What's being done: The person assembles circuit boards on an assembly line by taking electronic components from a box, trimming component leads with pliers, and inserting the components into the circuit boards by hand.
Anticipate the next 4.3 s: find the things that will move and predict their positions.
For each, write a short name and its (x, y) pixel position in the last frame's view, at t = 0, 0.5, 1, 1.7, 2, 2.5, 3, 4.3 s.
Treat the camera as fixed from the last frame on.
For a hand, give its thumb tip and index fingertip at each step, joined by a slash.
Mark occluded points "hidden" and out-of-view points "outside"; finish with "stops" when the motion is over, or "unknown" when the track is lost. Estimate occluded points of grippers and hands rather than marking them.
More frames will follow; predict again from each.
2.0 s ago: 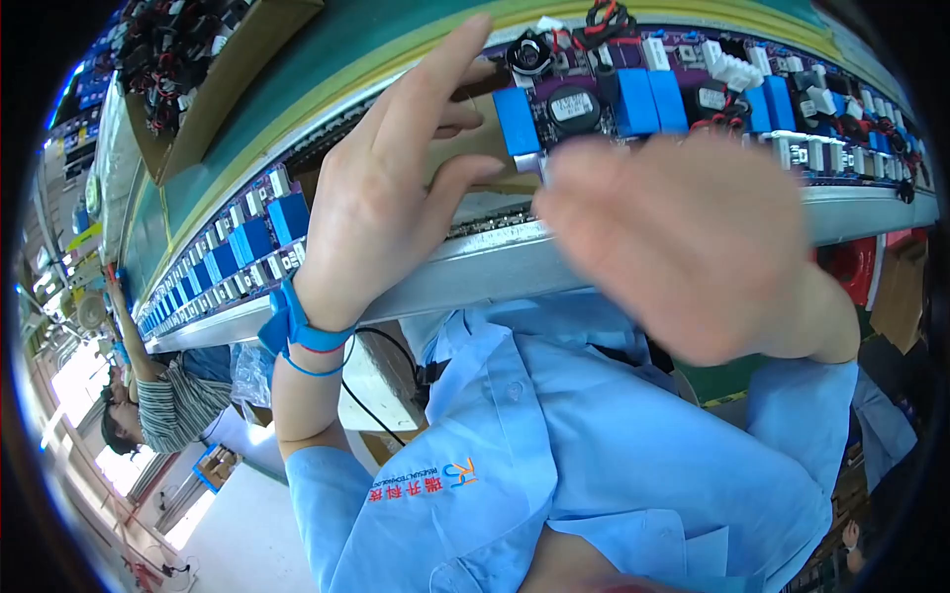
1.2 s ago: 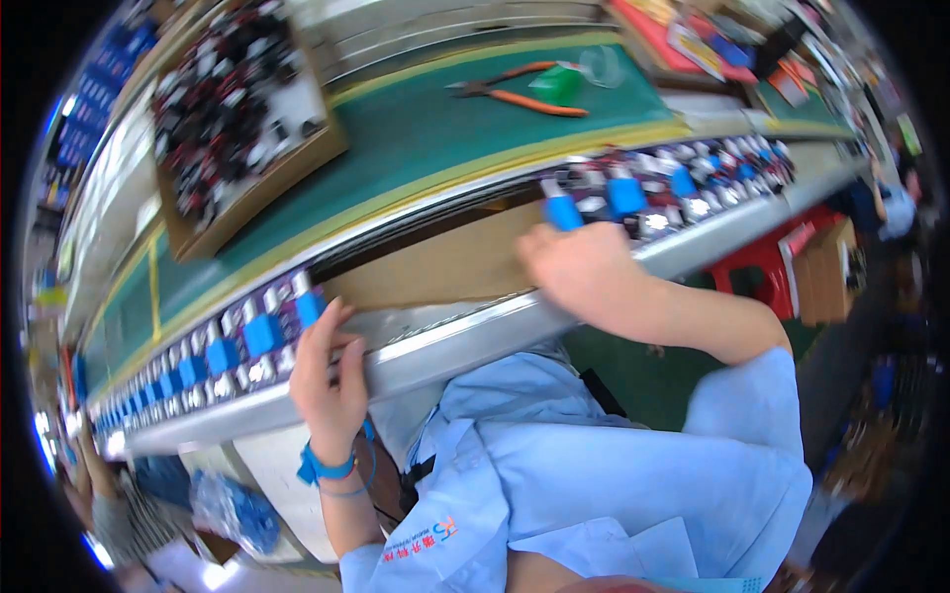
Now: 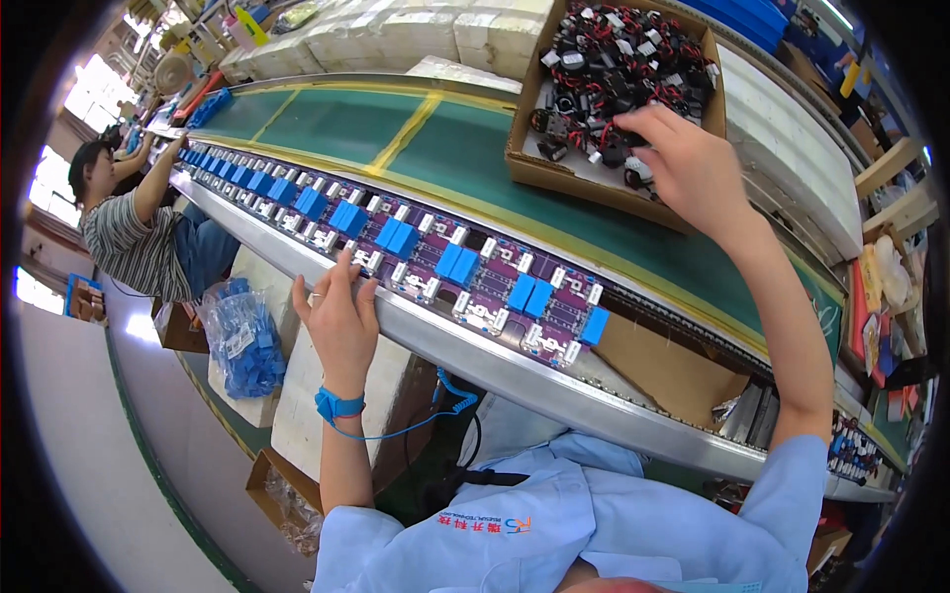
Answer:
purple circuit board panel: (530, 296) (558, 313) (637, 344) (638, 366) stops
purple circuit board panel: (395, 237) (423, 255) (497, 281) stops
black component with red-black wires: hidden (652, 110) (762, 210) (713, 310) (718, 336) (727, 314) (728, 298) (677, 359)
left hand: (369, 285)/(348, 251) (408, 297)/(385, 262) (478, 323)/(464, 290) (694, 326)/(697, 306) (687, 343)/(689, 321) (721, 336)/(707, 313) (709, 310)/(713, 287) (640, 350)/(670, 344)
right hand: (651, 157)/(633, 131) (679, 116)/(676, 108) (769, 212)/(769, 205) (730, 349)/(731, 318) (723, 349)/(723, 297) (737, 329)/(732, 298) (747, 310)/(747, 280) (712, 377)/(713, 350)

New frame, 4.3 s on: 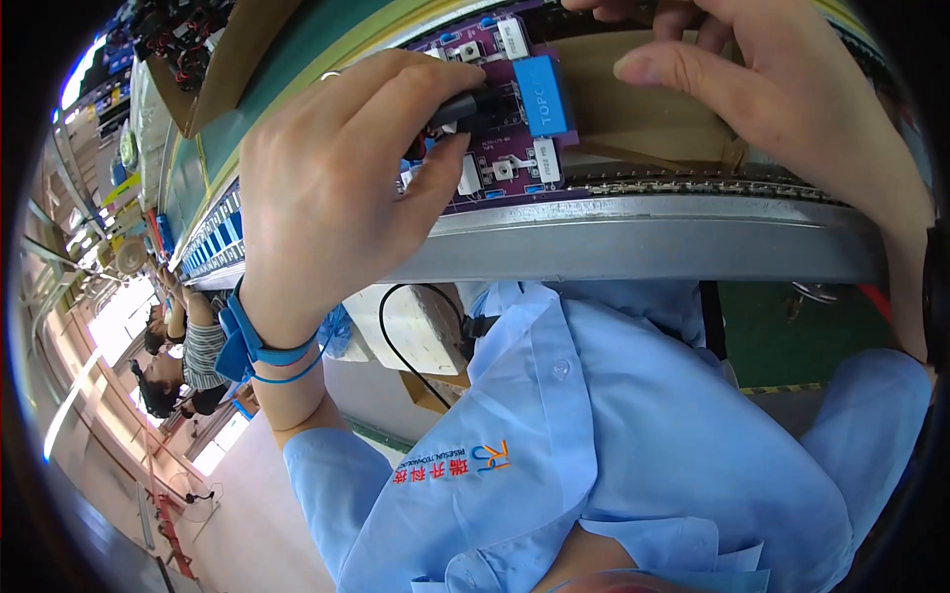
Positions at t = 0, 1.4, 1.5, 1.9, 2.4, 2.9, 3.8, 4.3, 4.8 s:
purple circuit board panel: (482, 141) (508, 160) (515, 156) (546, 154) (531, 68) (589, 141) (588, 125) stops
black component with red-black wires: (463, 114) (497, 117) (504, 112) hidden hidden hidden (730, 112) stops
left hand: (433, 132)/(474, 80) (481, 138)/(478, 88) (482, 135)/(472, 97) (503, 129)/(491, 102) (691, 87)/(681, 65) (545, 72)/(476, 6) outside (540, 20)/(494, 9) unknown
right hand: (633, 82)/(608, 20) (571, 122)/(586, 69) (573, 120)/(580, 68) (586, 118)/(589, 76) unknown

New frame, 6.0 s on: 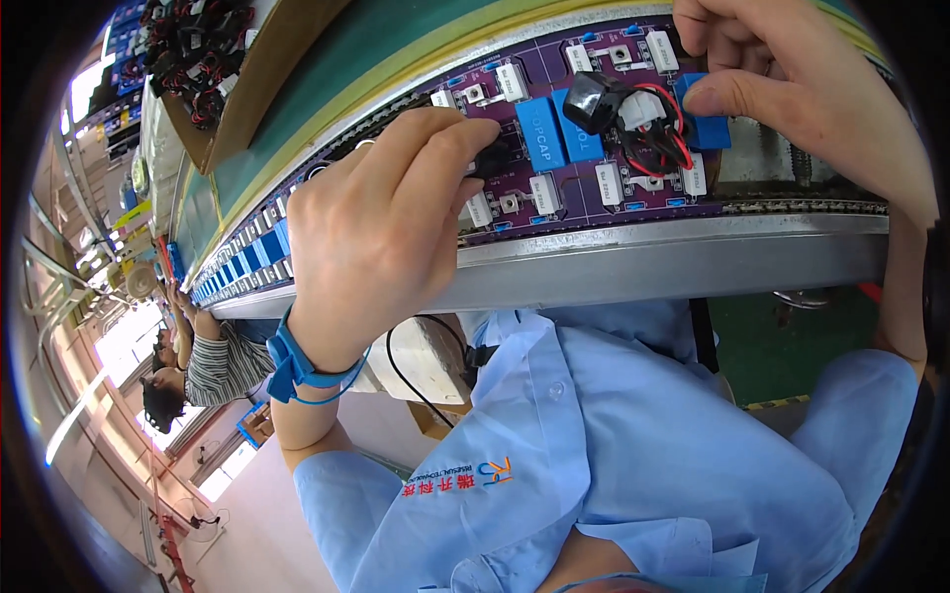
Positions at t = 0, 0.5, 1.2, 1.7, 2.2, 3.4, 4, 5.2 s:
purple circuit board panel: (561, 130) (523, 126) (549, 124) (588, 100) (565, 130) (699, 154) hidden hidden
black component with red-black wires: (493, 154) (457, 175) (489, 157) (498, 156) hidden hidden hidden hidden
left hand: (457, 182)/(484, 136) (440, 181)/(473, 138) (457, 175)/(483, 131) (467, 167)/(501, 130) (472, 197)/(486, 137) outside outside/(343, 573) outside/(348, 582)
right hand: (714, 91)/(740, 71) (878, 158)/(881, 156) (743, 125)/(765, 116) (846, 139)/(855, 137) (726, 17)/(757, 23) (627, 139)/(594, 116) (803, 99)/(790, 79) outside

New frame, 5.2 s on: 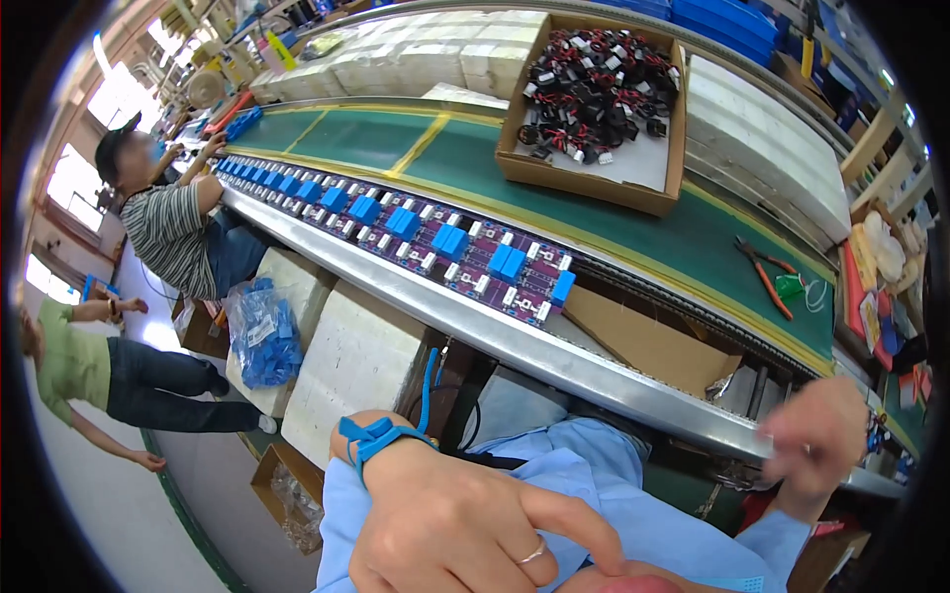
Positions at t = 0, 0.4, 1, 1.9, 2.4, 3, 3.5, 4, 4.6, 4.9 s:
purple circuit board panel: (506, 262) (506, 262) (506, 262) (622, 307) (614, 318) (614, 318) (614, 318) (628, 336) (627, 341) (632, 343)
black component with red-black wires: hidden hidden (579, 86) (671, 192) (678, 282) (729, 254) (643, 288) (654, 321) (660, 329) (658, 330)
left hand: outside (449, 383)/(438, 382) (455, 292)/(442, 273) (567, 304)/(573, 263) (675, 301)/(659, 308) (707, 279)/(704, 248) (630, 303)/(651, 276) (621, 322)/(649, 309) (625, 323)/(657, 312) (625, 325)/(654, 317)
right hand: (777, 445)/(776, 437) (846, 341)/(828, 337) (574, 92)/(581, 70) (698, 203)/(694, 180) (691, 301)/(687, 262) (748, 254)/(742, 237) (686, 331)/(693, 305) (666, 343)/(676, 325) stops

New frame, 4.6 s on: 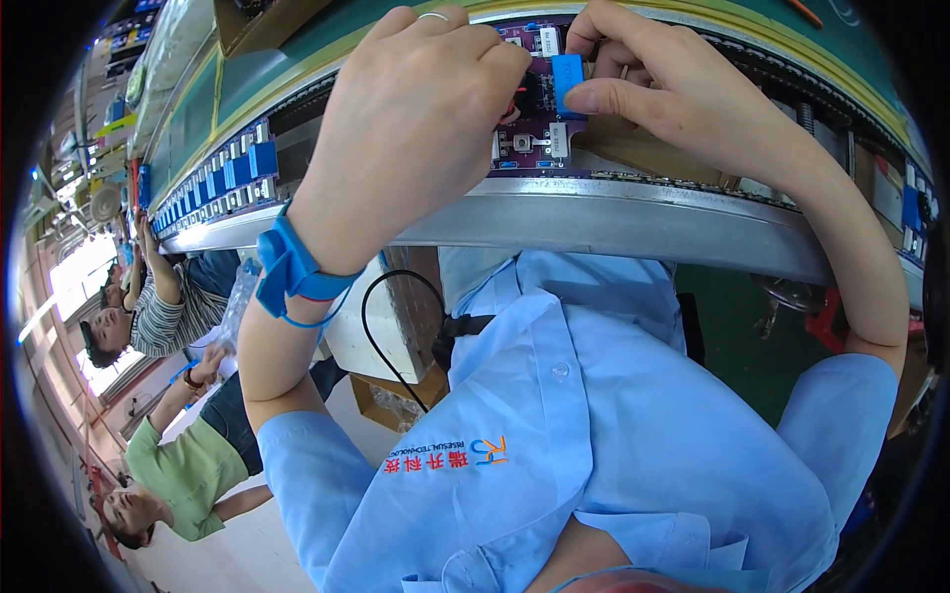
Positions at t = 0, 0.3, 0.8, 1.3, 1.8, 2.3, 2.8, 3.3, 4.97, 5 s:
purple circuit board panel: (508, 130) (518, 131) (521, 136) (529, 136) (534, 96) (643, 116) (588, 89) stops
black component with red-black wires: (522, 98) (523, 101) (526, 105) (520, 124) (585, 105) (662, 90) stops
black component with red-black wires: hidden hidden hidden hidden hidden outside hidden (273, 13) (474, 49) (487, 65)
left hand: (492, 105)/(531, 62) (494, 107)/(531, 72) (488, 105)/(530, 67) (509, 110)/(548, 73) (572, 92)/(587, 68) (615, 112)/(622, 21) (409, 38)/outside outside (455, 73)/(477, 13) (461, 88)/(490, 32)
right hand: (569, 96)/(591, 66) (569, 98)/(589, 74) (568, 102)/(588, 76) (563, 107)/(586, 78) outside outside unknown

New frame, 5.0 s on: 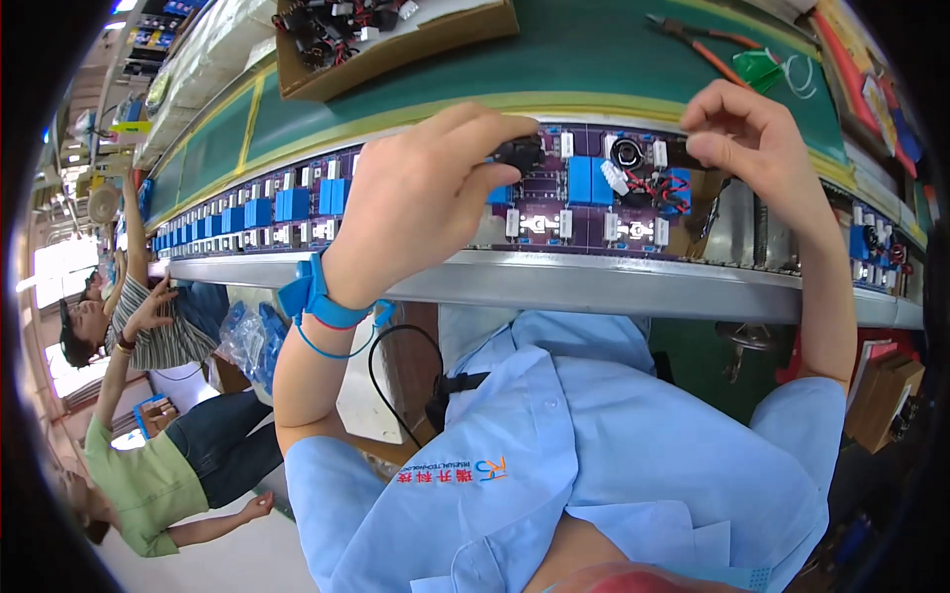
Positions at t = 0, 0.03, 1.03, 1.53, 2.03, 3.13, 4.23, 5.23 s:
purple circuit board panel: (591, 182) (591, 182) (583, 197) (589, 180) (659, 232) (860, 258) (893, 293) (893, 293)
purple circuit board panel: (292, 205) (292, 205) (292, 205) (292, 205) (292, 205) (292, 205) (292, 205) (479, 185)
purple circuit board panel: (233, 219) (233, 219) (233, 219) (233, 219) (233, 219) (233, 219) (254, 215) (301, 209)
black component with red-black wires: (518, 153) (522, 165) (524, 197) hidden hidden hidden hidden hidden
left hand: (501, 169)/(524, 126) (501, 179)/(528, 140) (510, 203)/(530, 177) (536, 207)/(539, 182) (642, 190)/(644, 171) (288, 253)/(281, 255) (302, 256)/(293, 242) (333, 231)/(319, 208)
right hand: (683, 143)/(685, 125) (684, 162)/(692, 146) (653, 202)/(677, 177) (725, 157)/(732, 145) (608, 304)/(572, 280) (791, 206)/(787, 205) outside outside

